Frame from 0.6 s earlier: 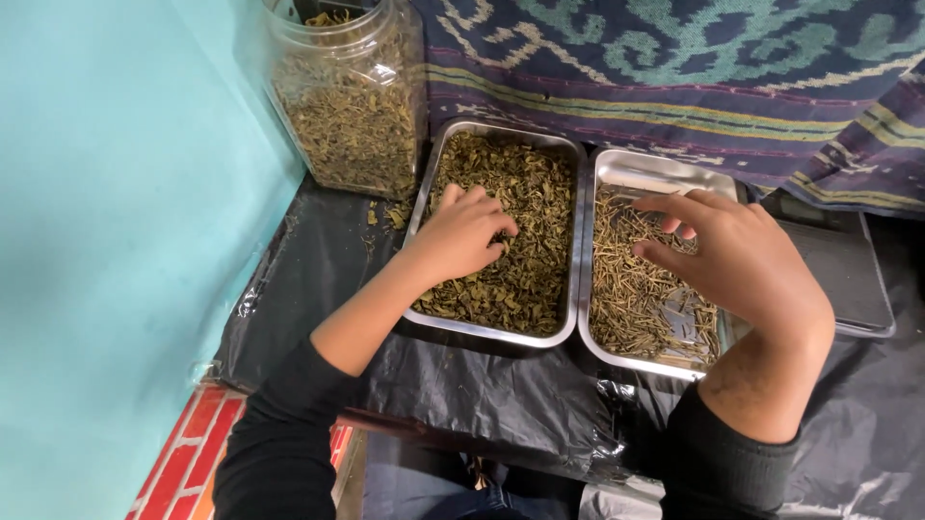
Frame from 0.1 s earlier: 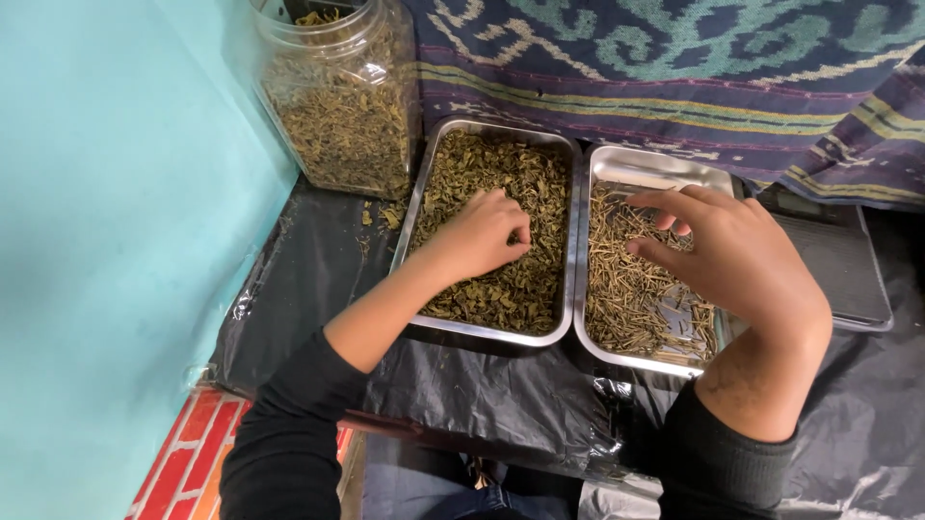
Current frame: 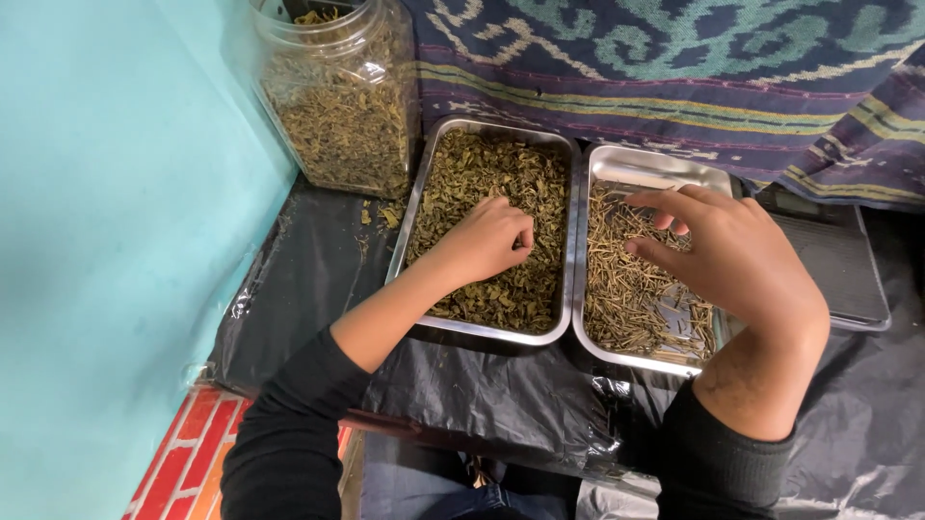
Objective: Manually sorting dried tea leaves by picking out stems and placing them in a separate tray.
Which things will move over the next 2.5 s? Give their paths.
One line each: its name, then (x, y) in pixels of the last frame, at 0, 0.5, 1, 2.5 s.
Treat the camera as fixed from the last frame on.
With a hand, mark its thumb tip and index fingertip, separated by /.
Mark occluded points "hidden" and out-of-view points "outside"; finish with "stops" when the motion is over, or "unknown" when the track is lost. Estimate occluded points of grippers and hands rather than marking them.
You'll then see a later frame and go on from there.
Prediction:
pinch of dried tea leaves: hidden hidden (517, 246) outside
left hand: (527, 257)/(524, 253) (522, 257)/(524, 250) (515, 258)/(526, 245) outside

